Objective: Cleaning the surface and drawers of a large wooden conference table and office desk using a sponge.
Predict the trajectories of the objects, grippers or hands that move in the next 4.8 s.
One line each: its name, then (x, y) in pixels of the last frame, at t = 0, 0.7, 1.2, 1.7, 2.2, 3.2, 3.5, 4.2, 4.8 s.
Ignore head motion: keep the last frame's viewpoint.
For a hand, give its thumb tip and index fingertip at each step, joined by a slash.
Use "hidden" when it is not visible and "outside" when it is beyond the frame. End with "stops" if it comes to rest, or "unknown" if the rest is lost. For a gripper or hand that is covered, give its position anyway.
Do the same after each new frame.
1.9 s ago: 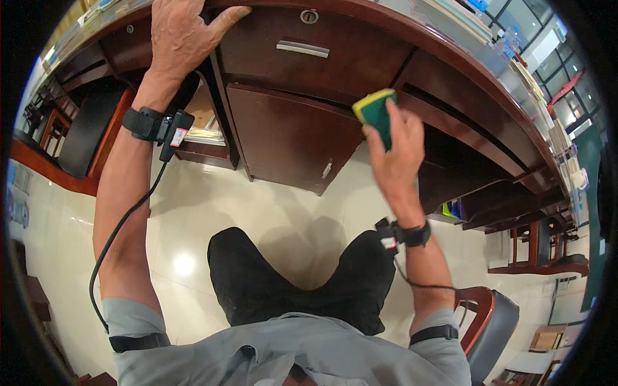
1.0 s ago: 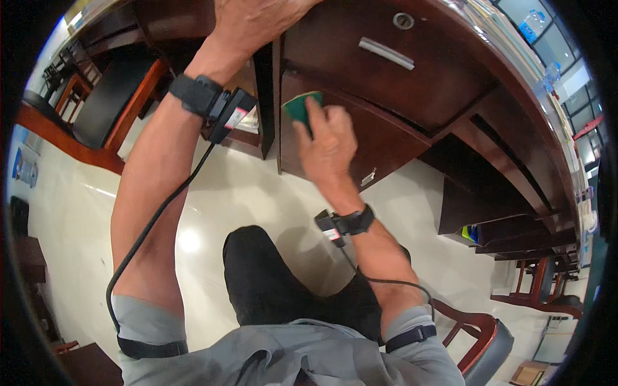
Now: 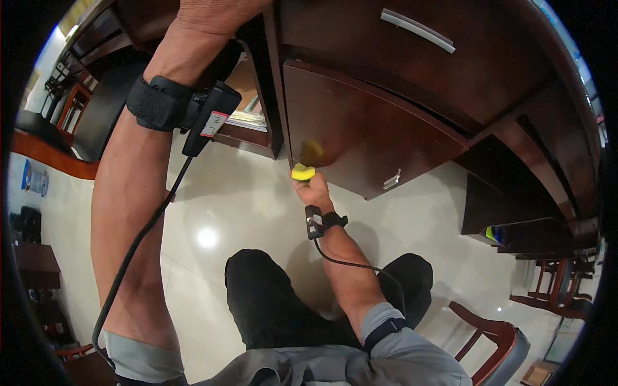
yellow and green sponge: (303, 173) (368, 152) (354, 192) (382, 194) (417, 176) (346, 197) (347, 168) (342, 131) (467, 177)
right hand: (311, 162)/(305, 159) (381, 138)/(362, 129) (336, 193)/(343, 185) (395, 182)/(387, 177) (429, 163)/(427, 157) (350, 183)/(348, 185) (357, 150)/(350, 150) (359, 109)/(343, 108) (478, 169)/(468, 161)

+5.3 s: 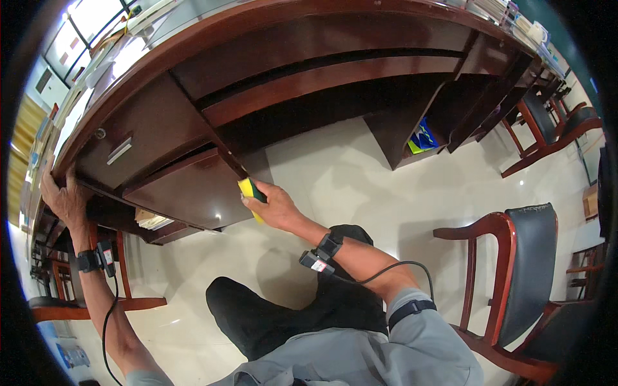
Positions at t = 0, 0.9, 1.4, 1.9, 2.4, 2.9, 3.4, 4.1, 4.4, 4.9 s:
yellow and green sponge: (252, 197) (408, 123) (369, 151) (399, 100) hidden hidden hidden hidden hidden hidden
left hand: (63, 163)/(51, 155) (128, 105)/(114, 70) (131, 96)/(121, 68) (137, 96)/(131, 62) (126, 109)/(113, 77) (120, 107)/(104, 81) (117, 107)/(107, 77) (113, 117)/(104, 88) (112, 111)/(100, 87) (122, 100)/(111, 74)
right hand: (244, 198)/(249, 182) (416, 112)/(406, 113) (375, 133)/(367, 141) (409, 102)/(408, 94) (407, 95)/(402, 86) (398, 139)/(398, 133) (400, 74)/(398, 65) (381, 81)/(380, 74) (376, 103)/(374, 95) (388, 119)/(386, 116)

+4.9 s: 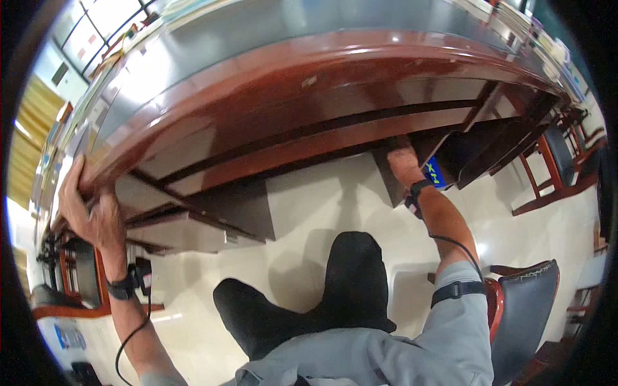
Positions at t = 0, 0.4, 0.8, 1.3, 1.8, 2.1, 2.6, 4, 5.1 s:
yellow and green sponge: hidden (367, 146) (214, 187) (253, 221) (217, 193) hidden hidden hidden (279, 162)
left hand: (98, 168)/(80, 153) (109, 157)/(86, 143) (104, 158)/(82, 145) (94, 169)/(71, 157) (93, 170)/(72, 156) (97, 169)/(79, 152) (103, 177)/(78, 170) (89, 176)/(70, 164) (79, 184)/(61, 171)
right hand: (395, 154)/(393, 149) (371, 156)/(370, 141) (215, 186)/(216, 171) (257, 229)/(256, 215) (217, 191)/(215, 180) (219, 174)/(214, 166) (244, 135)/(241, 128) (306, 152)/(305, 145) (281, 158)/(277, 148)

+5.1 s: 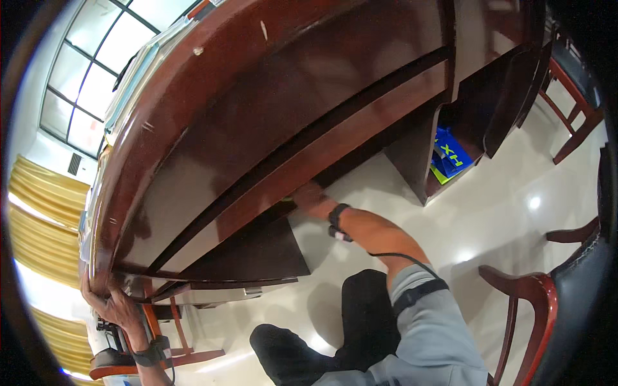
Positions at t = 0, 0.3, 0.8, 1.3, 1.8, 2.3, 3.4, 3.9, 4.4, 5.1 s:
yellow and green sponge: (289, 199) hidden hidden hidden hidden hidden (376, 185) (444, 152) (449, 161) (476, 176)
left hand: (102, 276)/(85, 269) (102, 272)/(83, 265) (104, 275)/(85, 268) (106, 278)/(86, 271) (114, 274)/(89, 270) (115, 271)/(89, 268) (109, 269)/(88, 261) (127, 238)/(95, 215) (134, 218)/(110, 174) (137, 213)/(104, 170)
right hand: (288, 195)/(282, 185) (364, 137)/(362, 130) (351, 143)/(355, 130) (339, 136)/(342, 124) (303, 177)/(304, 165) (266, 193)/(264, 183) (386, 187)/(385, 181) (450, 158)/(453, 141) (448, 161)/(445, 149) (480, 199)/(477, 180)

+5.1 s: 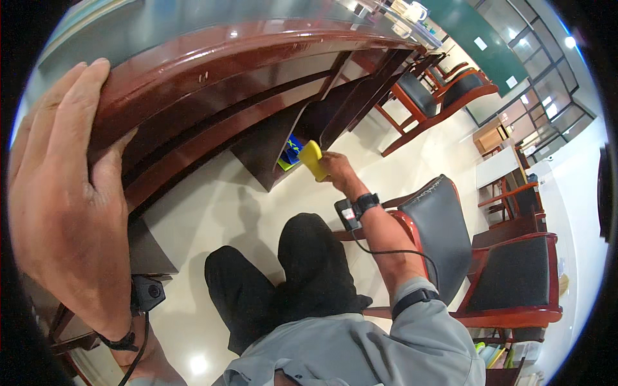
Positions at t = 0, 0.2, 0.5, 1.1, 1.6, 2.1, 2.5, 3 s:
yellow and green sponge: (313, 160) (326, 137) (326, 98) hidden hidden (295, 141) (291, 139) (286, 135)
left hand: (77, 144)/(98, 54) (69, 154)/(89, 53) (58, 169)/(70, 84) (85, 121)/(117, 35) (103, 109)/(139, 22) (72, 146)/(104, 35) (122, 92)/(156, 12) (156, 85)/(112, 16)
right hand: (318, 177)/(314, 163) (330, 140)/(325, 131) (337, 105)/(331, 90) (322, 83)/(318, 75) (308, 134)/(308, 134) (295, 131)/(294, 129) (289, 140)/(288, 141) (284, 129)/(289, 126)

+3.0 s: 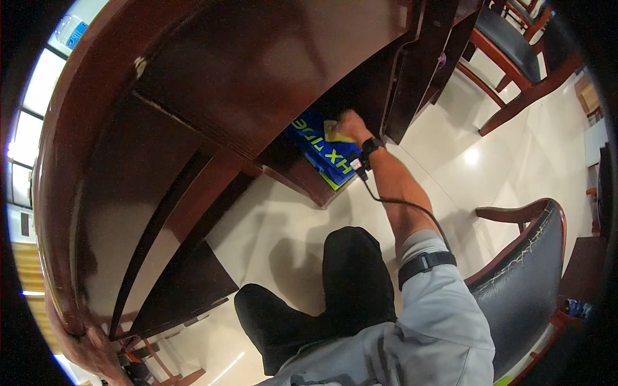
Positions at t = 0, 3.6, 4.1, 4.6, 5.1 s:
yellow and green sponge: (336, 132) (374, 149) (330, 147) (334, 153) (381, 171)
blue bag with lime lettering: (323, 150) (323, 150) (309, 151) (305, 152) (342, 162)
right hand: (332, 126)/(339, 118) (366, 158)/(376, 145) (328, 163)/(341, 146) (327, 165)/(336, 158) (373, 182)/(373, 175)

